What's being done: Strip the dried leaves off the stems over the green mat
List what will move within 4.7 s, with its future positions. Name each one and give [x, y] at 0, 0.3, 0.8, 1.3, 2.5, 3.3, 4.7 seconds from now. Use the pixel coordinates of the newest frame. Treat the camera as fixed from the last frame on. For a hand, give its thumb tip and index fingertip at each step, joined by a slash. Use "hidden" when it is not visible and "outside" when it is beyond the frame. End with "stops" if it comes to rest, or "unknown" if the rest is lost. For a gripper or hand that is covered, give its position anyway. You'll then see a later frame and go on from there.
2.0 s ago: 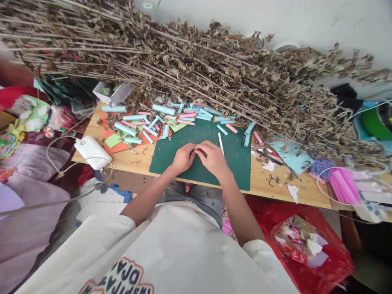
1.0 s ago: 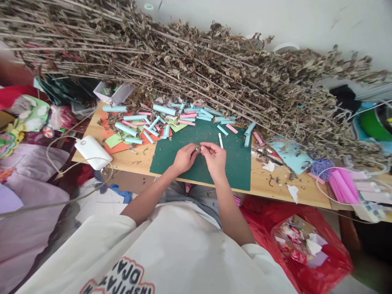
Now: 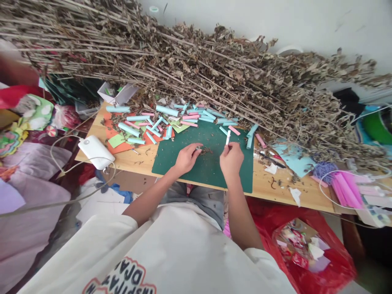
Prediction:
thin white stick: [227, 141] [220, 146] [205, 147] [205, 144] [207, 144] [207, 144] [217, 152]
right hand: [224, 146]/[225, 144] [215, 146]/[214, 144] [204, 149]/[200, 148] [206, 146]/[202, 144] [205, 146]/[202, 146] [206, 146]/[203, 146] [208, 152]/[203, 147]

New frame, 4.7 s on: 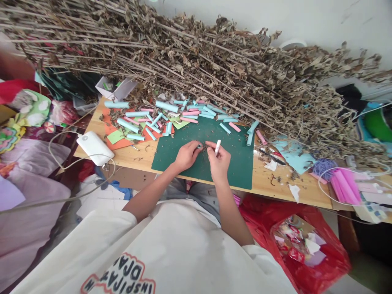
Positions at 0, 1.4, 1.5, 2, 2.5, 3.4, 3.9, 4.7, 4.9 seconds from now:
thin white stick: [217, 149] [229, 145] [227, 145] [228, 149] stops
light blue paper tube: [200, 147] [194, 145] [190, 139] [190, 138] [196, 142] stops
left hand: [201, 148]/[202, 149] [197, 140]/[198, 143] [189, 132]/[192, 136] [187, 132]/[191, 133] [193, 134]/[196, 138] [196, 137]/[198, 143] stops
right hand: [209, 148]/[203, 144] [230, 150]/[229, 142] [228, 150]/[227, 143] [210, 149]/[210, 143] [202, 148]/[202, 144] [204, 152]/[205, 149] [199, 156]/[198, 153] stops

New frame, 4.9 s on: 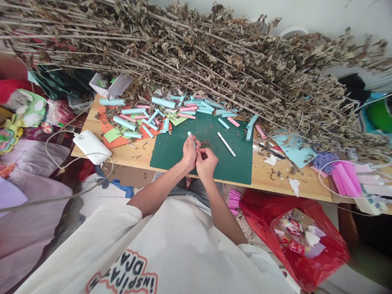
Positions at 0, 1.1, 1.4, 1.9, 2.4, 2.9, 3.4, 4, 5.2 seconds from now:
left hand: [191, 133]/[195, 140] [192, 134]/[195, 140] [191, 134]/[194, 140] [190, 133]/[194, 140] [189, 134]/[194, 141] [194, 132]/[196, 140] [192, 134]/[197, 142] [194, 134]/[198, 140] [203, 136]/[199, 139]

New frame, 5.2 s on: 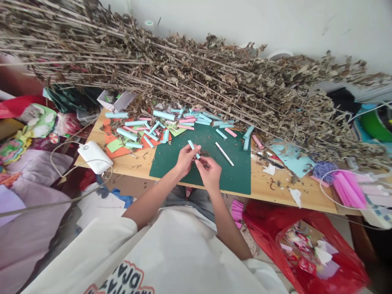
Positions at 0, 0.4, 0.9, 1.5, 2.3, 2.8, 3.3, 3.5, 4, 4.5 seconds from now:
right hand: [197, 162]/[197, 159] [201, 160]/[198, 161] [200, 161]/[197, 162] [198, 161]/[197, 163] [198, 162]/[198, 166] [199, 163]/[198, 167] [200, 161]/[198, 164] stops

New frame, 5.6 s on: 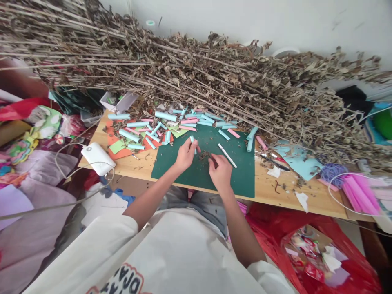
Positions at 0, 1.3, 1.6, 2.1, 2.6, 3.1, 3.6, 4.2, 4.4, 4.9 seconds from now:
light blue paper tube: [195, 145] [201, 154] [201, 154] [204, 154] [202, 154] [202, 153] [202, 154] [201, 154] [201, 153] [197, 149]
left hand: [199, 142]/[198, 148] [207, 155]/[209, 156] [206, 156]/[206, 156] [206, 157]/[208, 153] [204, 156]/[207, 152] [204, 156]/[206, 154] [204, 156]/[205, 156] [204, 155]/[206, 154] [206, 155]/[206, 154] [199, 151]/[201, 148]
right hand: [211, 159]/[209, 154] [210, 155]/[209, 151] [213, 153]/[211, 153] [209, 154]/[209, 152] [207, 156]/[201, 155] [204, 155]/[203, 153] [203, 153]/[201, 152] [205, 158]/[203, 154] [217, 156]/[216, 153] [208, 159]/[206, 157]

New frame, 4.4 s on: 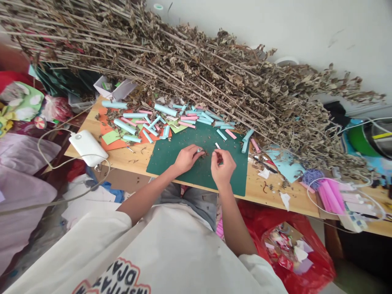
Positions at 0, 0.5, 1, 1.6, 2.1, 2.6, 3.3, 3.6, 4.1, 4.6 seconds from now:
thin white stick: [219, 148] [219, 148] [219, 148] [219, 148] [219, 148] [219, 148] [221, 149] [218, 145] [208, 147] [203, 141]
light blue paper tube: [199, 150] [196, 147] [188, 142] [200, 148] [200, 149] [200, 149] [199, 148] [199, 149] hidden hidden
left hand: [204, 153]/[203, 152] [198, 148]/[200, 146] [185, 132]/[188, 139] [201, 150]/[201, 149] stops
right hand: [215, 155]/[214, 152] [205, 158]/[203, 155] [211, 158]/[208, 157] [209, 149]/[207, 149] [205, 149]/[202, 145] [206, 151]/[205, 149] [225, 154]/[224, 153] [220, 146]/[220, 144] [211, 149]/[210, 147] [206, 143]/[203, 143]

